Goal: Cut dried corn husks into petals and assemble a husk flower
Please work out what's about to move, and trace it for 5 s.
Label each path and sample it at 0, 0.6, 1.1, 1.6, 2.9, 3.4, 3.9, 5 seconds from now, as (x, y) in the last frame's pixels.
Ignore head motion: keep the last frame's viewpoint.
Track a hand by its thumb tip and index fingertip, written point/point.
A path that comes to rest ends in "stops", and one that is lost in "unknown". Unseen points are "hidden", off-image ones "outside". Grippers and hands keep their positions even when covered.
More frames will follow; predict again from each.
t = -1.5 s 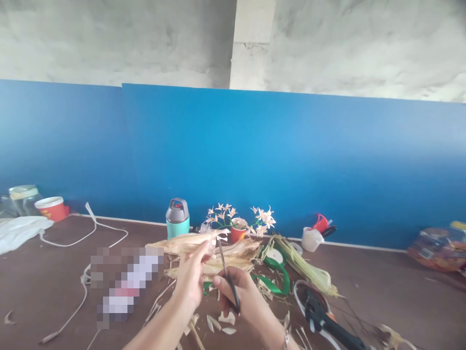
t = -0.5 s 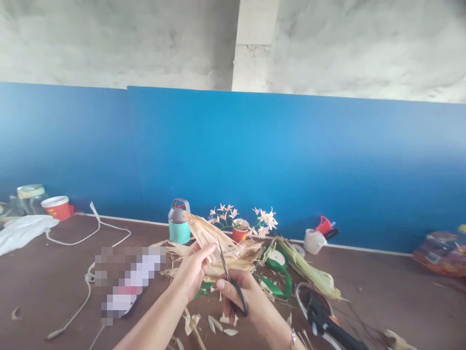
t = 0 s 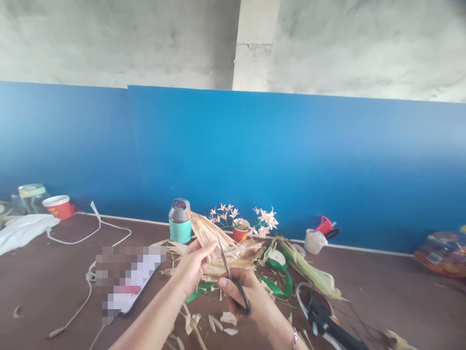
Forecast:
left hand: (218, 242)/(215, 243) (217, 243)/(214, 244) (216, 244)/(213, 244) (211, 246)/(211, 244) (213, 243)/(206, 249) stops
right hand: (218, 282)/(221, 293) (219, 285)/(226, 295) (219, 284)/(226, 295) (219, 286)/(227, 297) (222, 293)/(227, 301) (224, 298)/(226, 303) stops

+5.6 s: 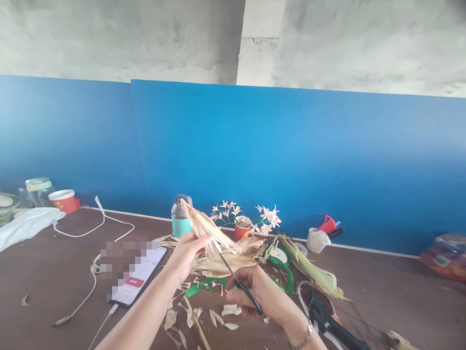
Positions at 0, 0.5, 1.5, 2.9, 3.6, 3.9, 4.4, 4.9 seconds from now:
black-handled scissors: (237, 279) (236, 277) (237, 277) (240, 277) (245, 278) (244, 258) (224, 261) (226, 258)
large dried corn husk: (205, 227) (204, 226) (206, 229) (212, 234) (203, 230) (193, 226) (184, 248) (184, 252)
left hand: (214, 236)/(212, 241) (213, 235)/(212, 238) (216, 237)/(215, 238) (224, 249)/(221, 254) (216, 239)/(212, 240) (204, 232)/(201, 234) (200, 249)/(199, 249) (200, 254)/(200, 252)
right hand: (225, 300)/(229, 293) (224, 295)/(230, 291) (223, 292)/(231, 290) (224, 286)/(230, 285) (236, 293)/(238, 287) (244, 267)/(238, 259) (229, 264)/(222, 253) (230, 263)/(222, 252)

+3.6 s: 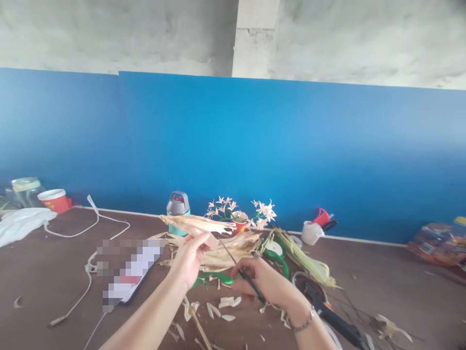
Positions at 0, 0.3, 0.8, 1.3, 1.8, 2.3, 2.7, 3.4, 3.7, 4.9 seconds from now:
black-handled scissors: (241, 271) (240, 252) (221, 256) (223, 253) (238, 285) (236, 293) (229, 291) (253, 275) (256, 288) (248, 300)
large dried corn husk: (198, 226) (188, 222) (180, 245) (180, 249) (184, 250) (184, 249) (185, 246) (200, 257) stops
left hand: (212, 234)/(208, 236) (200, 229)/(196, 231) (196, 245)/(196, 245) (197, 250)/(197, 248) (196, 251)/(194, 255) (197, 249)/(196, 253) (199, 247)/(199, 251) (224, 291)/(234, 286) (219, 299)/(226, 299) (228, 277)/(229, 272)
right hand: (232, 287)/(234, 281) (241, 261)/(235, 253) (226, 258)/(219, 248) (227, 258)/(219, 247) (235, 288)/(227, 279) (239, 303)/(228, 290) (235, 301)/(224, 288) (250, 278)/(250, 265) (253, 300)/(260, 292) (249, 321)/(252, 298)

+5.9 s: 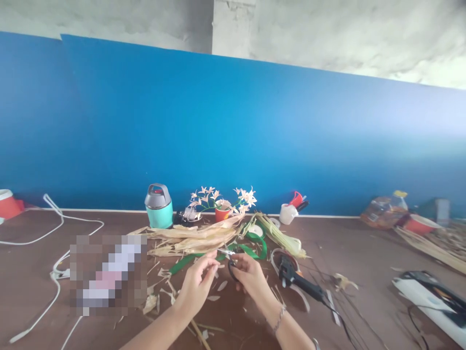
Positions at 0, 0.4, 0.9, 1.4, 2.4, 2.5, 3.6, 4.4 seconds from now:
black-handled scissors: (232, 263) (230, 264) (228, 273) (228, 273) hidden hidden (232, 273) (232, 273)
thin wooden stick: (198, 332) (198, 332) (198, 332) (198, 332) (198, 332) (198, 332) (191, 329) (210, 260)
small corn husk petal: (218, 263) (213, 258) (221, 266) (223, 269) (222, 275) (222, 275) (203, 247) (191, 256)
left hand: (216, 266)/(220, 269) (210, 259)/(213, 262) (218, 266)/(221, 270) (221, 272)/(222, 271) (220, 271)/(222, 280) (221, 274)/(222, 283) (204, 244)/(205, 251) (190, 258)/(193, 264)
right hand: (230, 266)/(231, 259) (232, 268)/(228, 262) (225, 265)/(224, 271) (227, 269)/(230, 275) (227, 274)/(226, 279) (228, 274)/(225, 279) (203, 344)/(194, 324) (210, 261)/(204, 270)

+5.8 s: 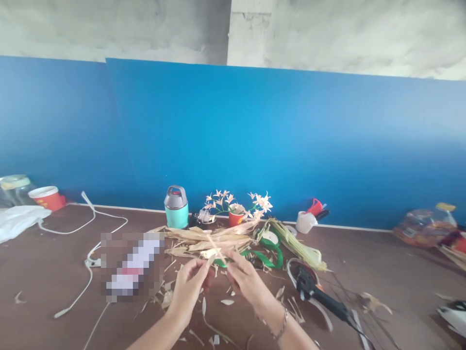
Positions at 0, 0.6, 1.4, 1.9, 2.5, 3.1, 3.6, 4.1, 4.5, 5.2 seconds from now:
thin wooden stick: (225, 262) (220, 273) (230, 273) (235, 264) (230, 266) (235, 265) (218, 273) (220, 271) (221, 273) (215, 271)
small corn husk petal: (212, 261) (211, 269) (216, 276) (214, 282) (214, 282) (214, 282) (214, 282) hidden hidden hidden
left hand: (212, 263)/(211, 272) (214, 268)/(214, 276) (211, 278)/(215, 284) (204, 279)/(210, 282) (217, 267)/(217, 275) (219, 270)/(215, 278) (213, 267)/(211, 277) (214, 268)/(211, 282) (213, 266)/(213, 277) (212, 266)/(210, 279)
right hand: (229, 262)/(223, 251) (220, 275)/(209, 265) (236, 275)/(236, 282) (231, 271)/(232, 278) (222, 266)/(222, 276) (226, 263)/(224, 271) (218, 274)/(207, 267) (238, 287)/(219, 258) (220, 270)/(215, 257) (232, 294)/(209, 264)

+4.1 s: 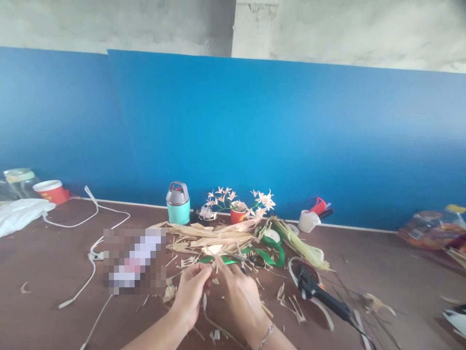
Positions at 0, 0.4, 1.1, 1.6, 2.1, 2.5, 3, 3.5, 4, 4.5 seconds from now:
thin wooden stick: (221, 268) (222, 270) (216, 268) (227, 273) (238, 277) (239, 264) (237, 271) (239, 268) (221, 272) (217, 268)
small corn husk petal: hidden hidden hidden hidden hidden hidden (224, 267) (222, 275) (212, 278) (212, 278)
left hand: (215, 265)/(212, 279) (213, 263)/(214, 273) (213, 263)/(210, 276) (213, 263)/(213, 275) (212, 272)/(214, 281) (209, 273)/(213, 274) (223, 274)/(223, 281) (219, 280)/(222, 276) (211, 262)/(215, 266) (212, 265)/(209, 280)
right hand: (239, 284)/(220, 255) (221, 268)/(216, 254) (232, 291)/(210, 261) (245, 268)/(233, 248) (243, 286)/(242, 289) (232, 271)/(236, 276) (223, 270)/(230, 277) (227, 267)/(231, 275) (219, 269)/(214, 262) (226, 283)/(210, 261)

